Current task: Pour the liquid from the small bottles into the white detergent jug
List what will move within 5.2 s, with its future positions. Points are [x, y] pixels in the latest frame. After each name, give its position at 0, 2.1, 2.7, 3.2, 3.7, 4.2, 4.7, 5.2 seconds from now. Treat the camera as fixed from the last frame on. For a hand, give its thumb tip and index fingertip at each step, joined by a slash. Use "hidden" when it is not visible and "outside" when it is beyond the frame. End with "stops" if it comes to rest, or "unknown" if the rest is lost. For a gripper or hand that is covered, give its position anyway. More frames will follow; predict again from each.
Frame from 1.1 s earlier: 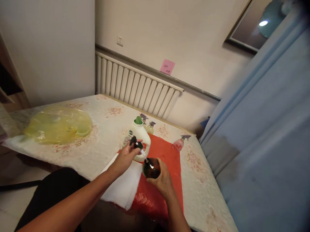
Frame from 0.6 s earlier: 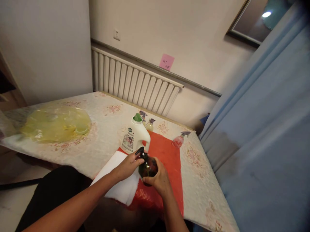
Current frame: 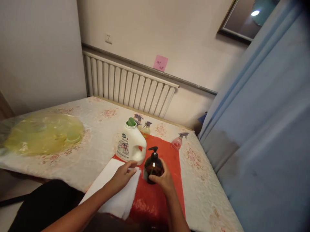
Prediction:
dark brown round bottle: [154, 169] [146, 137] stops
black pump head: [154, 151] [146, 130] stops
pink translucent bottle: [177, 143] [177, 143] [191, 147] [161, 178] [138, 201] [140, 197] [140, 200] [139, 200]
gray and green spray trigger head: [183, 135] [184, 135] [199, 137] [171, 158] [145, 173] [144, 170] [144, 172] [146, 173]
right hand: [150, 176]/[156, 158] [174, 141]/[180, 142] [186, 146]/[194, 146] [157, 181]/[164, 166] [134, 211]/[140, 186] [132, 207]/[141, 180] [133, 209]/[139, 186] [134, 210]/[140, 184]

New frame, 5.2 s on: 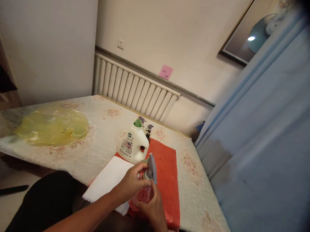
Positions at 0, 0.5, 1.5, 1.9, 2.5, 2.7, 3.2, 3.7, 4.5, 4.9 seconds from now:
pink translucent bottle: [142, 194] [146, 183] [152, 165] [155, 134] [150, 127] [149, 127] [149, 126] [150, 124] [149, 123] [147, 121]
gray and green spray trigger head: [152, 169] [147, 155] [113, 140] [115, 141] stops
left hand: [149, 183]/[152, 173] [150, 165]/[150, 159] [114, 144]/[117, 140] [115, 146]/[118, 143] stops

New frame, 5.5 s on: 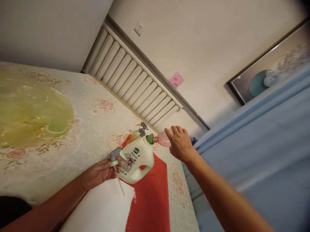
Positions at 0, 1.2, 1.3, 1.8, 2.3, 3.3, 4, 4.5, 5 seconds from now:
pink translucent bottle: [164, 139] [155, 188] [154, 193] [146, 214] [147, 221] outside outside outside outside
gray and green spray trigger head: [115, 154] [113, 165] [119, 164] [142, 170] [152, 180] [159, 202] [154, 195] [155, 197] [156, 206]
left hand: [112, 161]/[119, 158] [114, 175]/[119, 168] [121, 175]/[125, 167] [148, 185]/[146, 171] [158, 197]/[154, 183] [163, 219]/[162, 204] [163, 216]/[161, 202] [160, 217]/[158, 200] [166, 221]/[161, 209]

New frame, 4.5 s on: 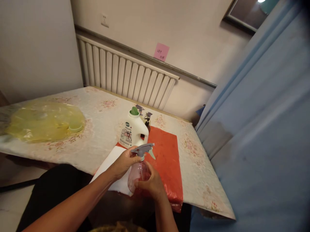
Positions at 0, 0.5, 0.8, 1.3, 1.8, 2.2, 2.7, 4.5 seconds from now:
pink translucent bottle: [139, 175] [138, 176] [137, 176] [136, 177] [139, 177] [139, 177] [142, 177] [157, 141]
gray and green spray trigger head: [143, 150] [141, 154] [139, 152] [138, 152] [141, 152] [142, 153] [143, 151] [160, 130]
left hand: [143, 159]/[144, 151] [143, 158]/[143, 154] [142, 157]/[143, 156] [140, 160]/[144, 156] [140, 163]/[145, 154] [142, 162]/[145, 159] [144, 162]/[148, 153] [125, 157]/[124, 157]
right hand: [136, 184]/[142, 160] [134, 184]/[141, 162] [134, 185]/[140, 162] [133, 188]/[139, 162] [135, 187]/[141, 162] [136, 186]/[143, 162] [136, 185]/[143, 161] [155, 144]/[161, 136]

